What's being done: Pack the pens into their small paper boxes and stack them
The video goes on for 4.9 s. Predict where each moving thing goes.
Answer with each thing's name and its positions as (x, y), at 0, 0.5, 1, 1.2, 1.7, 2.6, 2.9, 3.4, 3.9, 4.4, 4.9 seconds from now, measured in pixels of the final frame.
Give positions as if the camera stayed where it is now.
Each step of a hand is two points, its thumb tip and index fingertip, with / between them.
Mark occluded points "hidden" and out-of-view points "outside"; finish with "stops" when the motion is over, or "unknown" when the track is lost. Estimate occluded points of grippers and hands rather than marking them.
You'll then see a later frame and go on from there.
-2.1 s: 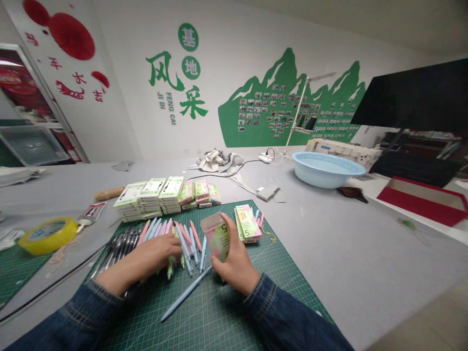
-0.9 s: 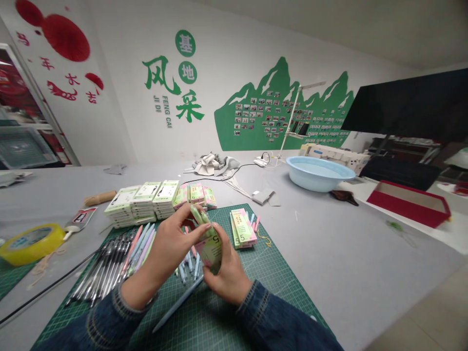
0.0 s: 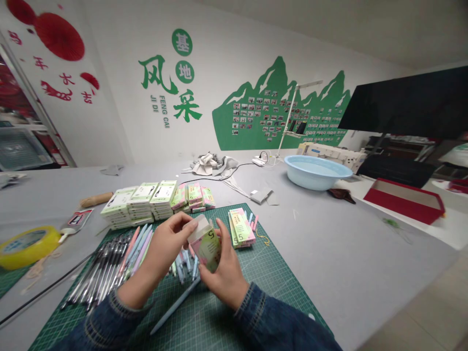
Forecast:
green and pink paper pen box: (206, 244) (208, 246) (207, 248) (207, 250) (211, 248) (220, 224) stops
green and pink paper pen box: (195, 193) (195, 193) (195, 193) (195, 193) (195, 193) (195, 193) (195, 193) (191, 190) (195, 188) (185, 245) (189, 267)
left hand: (200, 223)/(197, 229) (207, 236)/(208, 219) (207, 234)/(211, 223) (208, 233)/(213, 230) (208, 242)/(215, 229) (174, 227)/(178, 225) (177, 228)/(182, 227) (173, 225)/(180, 226) (173, 224)/(178, 224) (177, 219)/(177, 210) (190, 230)/(183, 241)
right hand: (205, 266)/(218, 222) (202, 266)/(211, 229) (203, 267)/(213, 226) (203, 266)/(209, 229) (203, 259)/(210, 229) (217, 236)/(224, 225) (215, 234)/(223, 227) (190, 204)/(192, 190) (197, 199)/(196, 191) (202, 252)/(196, 243) (195, 266)/(190, 233)

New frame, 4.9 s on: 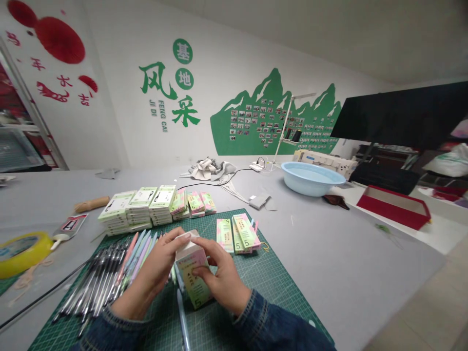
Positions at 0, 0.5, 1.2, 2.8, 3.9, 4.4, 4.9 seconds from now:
green and pink paper pen box: (195, 273) (199, 270) (203, 266) (219, 255) (214, 256) (212, 259) (208, 265)
bunch of blue and pink pens: hidden hidden (182, 272) (182, 263) (165, 208) (177, 229) (186, 227)
light blue pen: hidden hidden hidden (201, 254) (197, 244) hidden hidden
left hand: (193, 235)/(186, 247) (195, 238)/(193, 245) (193, 233)/(192, 231) (187, 251)/(193, 257) (171, 210)/(170, 203) (177, 233)/(185, 231) (186, 228)/(189, 225)
right hand: (198, 272)/(194, 239) (199, 270)/(205, 243) (206, 265)/(202, 237) (219, 249)/(220, 225) (215, 257)/(213, 228) (214, 261)/(210, 230) (209, 267)/(207, 234)

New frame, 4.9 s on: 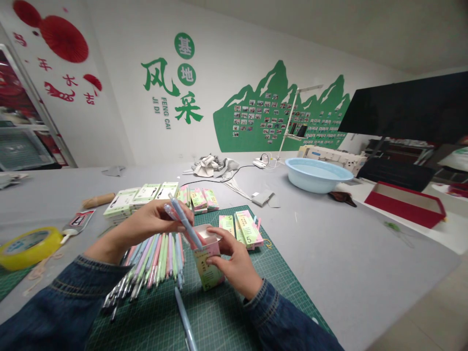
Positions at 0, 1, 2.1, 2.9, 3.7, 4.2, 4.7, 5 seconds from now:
bunch of blue and pink pens: (186, 223) (195, 214) (205, 237) hidden hidden hidden hidden hidden
left hand: (186, 225)/(189, 222) (207, 223)/(205, 211) (209, 223)/(208, 215) (199, 232)/(201, 236) (168, 249)/(167, 250) (175, 238)/(174, 239) (202, 240)/(202, 234) (199, 236)/(197, 231)
right hand: (210, 263)/(208, 231) (210, 261)/(209, 228) (210, 259)/(209, 227) (210, 260)/(209, 228) (211, 262)/(206, 235) (214, 259)/(210, 230) (211, 254)/(222, 230) (209, 255)/(214, 234)

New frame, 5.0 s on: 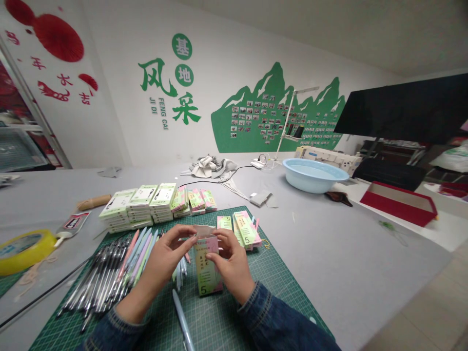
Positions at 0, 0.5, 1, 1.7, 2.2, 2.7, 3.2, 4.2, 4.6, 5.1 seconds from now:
green and pink paper pen box: (208, 263) (207, 271) (206, 273) (208, 257) (211, 255) (211, 255) (209, 256) (223, 224) stops
left hand: (197, 237)/(195, 232) (204, 236)/(205, 235) (205, 238)/(205, 236) (208, 240)/(209, 241) (207, 249)/(206, 225) (201, 255)/(216, 236) (207, 250)/(215, 235) (177, 230)/(180, 223) (159, 239)/(160, 241) (176, 241)/(180, 246)
right hand: (208, 256)/(213, 235) (211, 248)/(215, 235) (209, 252)/(212, 233) (192, 273)/(213, 234) (200, 261)/(215, 236) (201, 265)/(213, 238) (200, 262)/(211, 239) (221, 235)/(226, 223) (215, 234)/(222, 223) (187, 218)/(192, 210)

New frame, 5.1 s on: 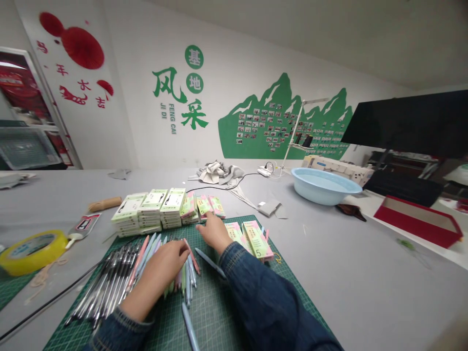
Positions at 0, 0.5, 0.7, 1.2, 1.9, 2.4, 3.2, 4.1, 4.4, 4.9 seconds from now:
green and pink paper pen box: (188, 204) (187, 204) (196, 210) (199, 245) (215, 264) (223, 273) stops
bunch of blue, pink and lilac pens: (190, 270) (190, 270) (190, 270) (190, 270) hidden hidden hidden (183, 271) (176, 238) (181, 224)
pale green pen: hidden hidden hidden hidden hidden hidden hidden (202, 285) (214, 292) (214, 292)
left hand: (187, 250)/(190, 256) (183, 245)/(187, 251) (181, 242)/(184, 247) (201, 233)/(179, 212) (216, 276)/(215, 230) (210, 276)/(213, 230) unknown
right hand: (197, 226)/(202, 218) (187, 205)/(192, 203) (199, 214)/(202, 212) (206, 276)/(207, 257) (216, 259)/(216, 237) (218, 276)/(222, 241) (220, 272)/(225, 240) (219, 272)/(226, 240) (218, 271)/(226, 239) (213, 268)/(224, 240)

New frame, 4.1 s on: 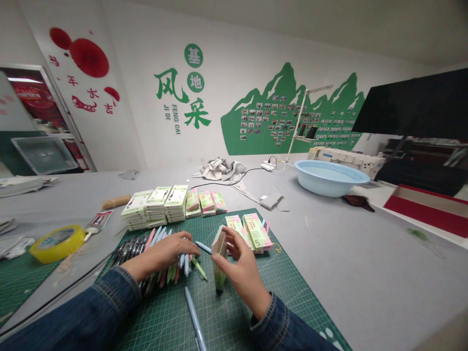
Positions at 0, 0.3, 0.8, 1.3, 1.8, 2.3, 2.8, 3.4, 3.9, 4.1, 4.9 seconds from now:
green and pink paper pen box: (219, 257) (219, 258) (219, 255) (220, 251) (220, 249) (219, 248) (217, 248) (217, 246) (217, 249) stops
bunch of blue, pink and lilac pens: (185, 259) (177, 229) (172, 211) (199, 221) (213, 215) (210, 226) hidden hidden hidden hidden hidden
left hand: (185, 253)/(202, 256) (188, 232)/(195, 230) (185, 197)/(185, 201) (218, 220)/(219, 222) (228, 222)/(228, 221) (227, 229)/(225, 228) (220, 220)/(226, 217) (209, 240)/(211, 226) (213, 237)/(212, 227) (216, 238)/(215, 231) (215, 234)/(216, 236)
right hand: (215, 257)/(221, 229) (214, 256)/(222, 229) (209, 254)/(219, 228) (208, 251)/(214, 231) (208, 249)/(216, 227) (209, 250)/(216, 228) (208, 253)/(218, 229) (214, 256)/(229, 225) stops

